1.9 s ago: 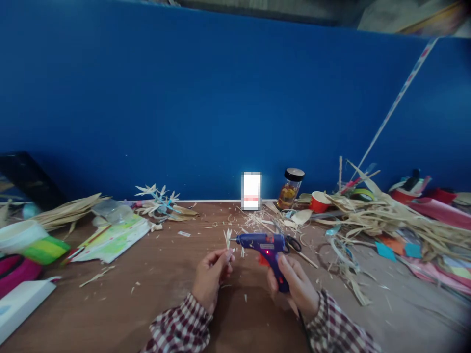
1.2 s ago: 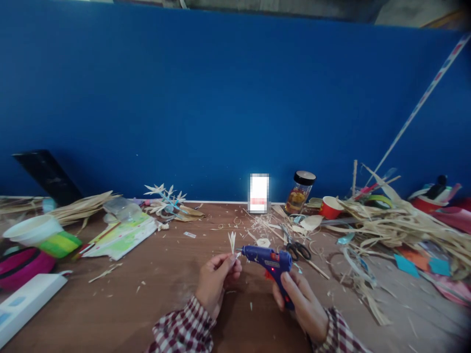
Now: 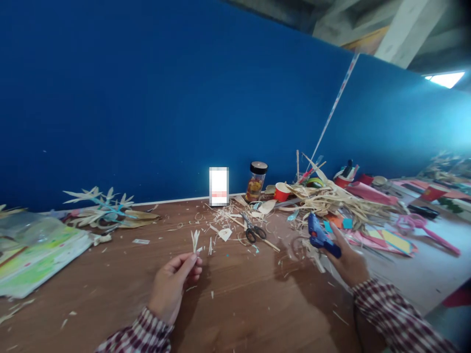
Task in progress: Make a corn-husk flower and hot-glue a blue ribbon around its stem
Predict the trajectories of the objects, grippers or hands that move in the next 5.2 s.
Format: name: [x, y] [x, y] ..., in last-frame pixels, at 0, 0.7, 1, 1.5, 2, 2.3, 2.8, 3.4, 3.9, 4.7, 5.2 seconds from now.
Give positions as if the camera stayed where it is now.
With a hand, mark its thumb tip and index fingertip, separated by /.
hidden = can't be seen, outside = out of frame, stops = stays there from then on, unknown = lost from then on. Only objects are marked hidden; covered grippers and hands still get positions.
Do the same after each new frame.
blue hot glue gun: [320, 236] [233, 239] [222, 252] stops
right hand: [320, 245]/[327, 228] [244, 248]/[235, 258] [231, 258]/[224, 272] [229, 261]/[222, 275] [230, 262]/[222, 271] stops

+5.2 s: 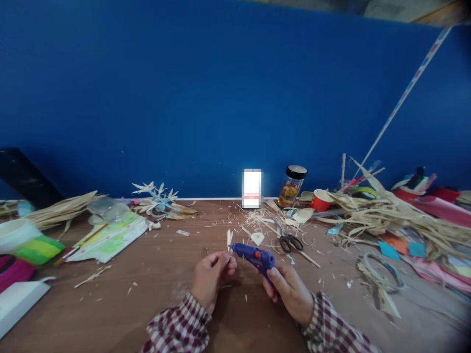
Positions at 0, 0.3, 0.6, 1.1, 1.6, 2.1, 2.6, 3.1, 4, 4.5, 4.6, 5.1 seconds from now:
blue hot glue gun: [258, 258] [259, 257] [258, 257] [256, 259] [258, 257] [259, 256] [262, 251] [312, 250] [387, 280] stops
small corn-husk flower: [229, 239] [229, 240] [229, 240] [228, 239] [228, 239] [229, 239] [226, 239] [225, 238] [211, 231] [207, 229] [208, 230] [223, 238]
left hand: [233, 252]/[234, 255] [233, 253]/[234, 255] [233, 252]/[234, 255] [232, 252]/[233, 256] [233, 253]/[233, 255] [232, 253]/[232, 254] [228, 252]/[230, 252] [230, 254]/[230, 252] [217, 245]/[215, 242] [211, 241]/[211, 240] [212, 243]/[212, 240] [227, 251]/[227, 250]
right hand: [267, 266]/[258, 275] [267, 265]/[259, 273] [266, 265]/[259, 274] [265, 268]/[258, 277] [266, 265]/[259, 275] [266, 266]/[258, 274] [272, 265]/[263, 256] [324, 265]/[321, 250] [303, 316]/[287, 308] [231, 254]/[230, 254] [232, 252]/[231, 252] [235, 245]/[238, 246]

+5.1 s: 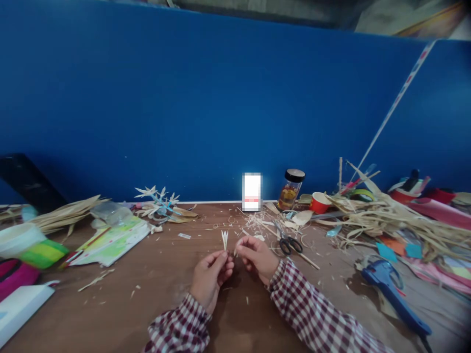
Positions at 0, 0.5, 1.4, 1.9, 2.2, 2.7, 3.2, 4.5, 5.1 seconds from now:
small corn-husk flower: [224, 241] [229, 242] [232, 246] [233, 246] [234, 245] [232, 244] [234, 244] [235, 242] [229, 245]
right hand: [236, 247]/[238, 249] [235, 251]/[236, 250] [235, 251]/[239, 249] [234, 251]/[239, 248] [234, 251]/[239, 249] [235, 249]/[238, 247] [232, 254]/[231, 255] [235, 250]/[233, 252] [235, 254]/[243, 249]

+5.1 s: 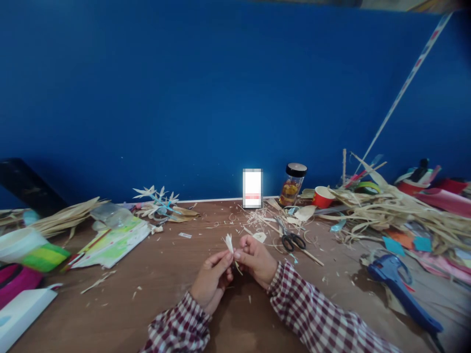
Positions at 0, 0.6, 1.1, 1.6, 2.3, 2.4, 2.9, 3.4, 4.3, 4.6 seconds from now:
left hand: [233, 255]/[235, 251] [235, 258]/[237, 260] [238, 262]/[237, 266] [233, 258]/[232, 261] [234, 257]/[236, 259] [236, 258]/[238, 260] [236, 259]/[239, 258] [237, 259]/[239, 263] [240, 261]/[242, 257] [241, 261]/[242, 257]
right hand: [235, 253]/[244, 247] [236, 253]/[243, 251] [235, 258]/[238, 259] [235, 255]/[240, 253] [237, 250]/[237, 252] [237, 248]/[234, 249] [238, 249]/[239, 253] stops

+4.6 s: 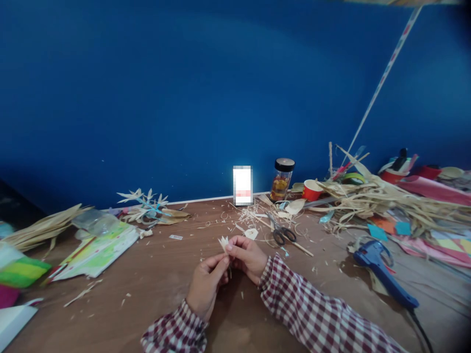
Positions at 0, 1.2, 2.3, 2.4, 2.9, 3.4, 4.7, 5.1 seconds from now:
small corn-husk flower: [224, 245] [223, 245] [227, 246] [227, 247] [227, 248] [228, 248] [210, 239] [209, 241]
left hand: [231, 259]/[233, 255] [227, 258]/[227, 255] [230, 257]/[233, 261] [230, 258]/[233, 264] [229, 258]/[233, 270] [231, 259]/[234, 267] [217, 250]/[220, 249] [217, 251]/[219, 249]
right hand: [227, 246]/[230, 249] [224, 256]/[225, 250] [229, 248]/[226, 249] [228, 249]/[226, 251] [228, 249]/[224, 252] [228, 248]/[225, 253] [223, 249]/[219, 260] [216, 260]/[220, 264]

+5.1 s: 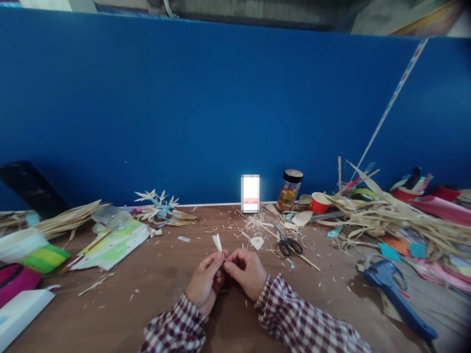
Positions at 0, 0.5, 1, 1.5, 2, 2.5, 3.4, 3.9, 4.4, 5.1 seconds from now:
small corn-husk flower: [218, 244] [211, 240] [219, 245] [221, 244] [227, 249] [233, 251] [234, 249] stops
left hand: [225, 255]/[227, 253] [218, 251]/[217, 251] [224, 256]/[226, 259] [227, 256]/[227, 255] [232, 262]/[232, 263] [232, 263]/[231, 264] [236, 264]/[237, 265] [237, 263]/[237, 264] [235, 264]/[236, 269] [234, 264]/[237, 266]
right hand: [224, 264]/[226, 268] [232, 256]/[231, 249] [245, 239]/[244, 241] [272, 219]/[267, 229] [232, 257]/[230, 253] [231, 260]/[231, 260] [235, 257]/[235, 259] [235, 256]/[230, 256] stops

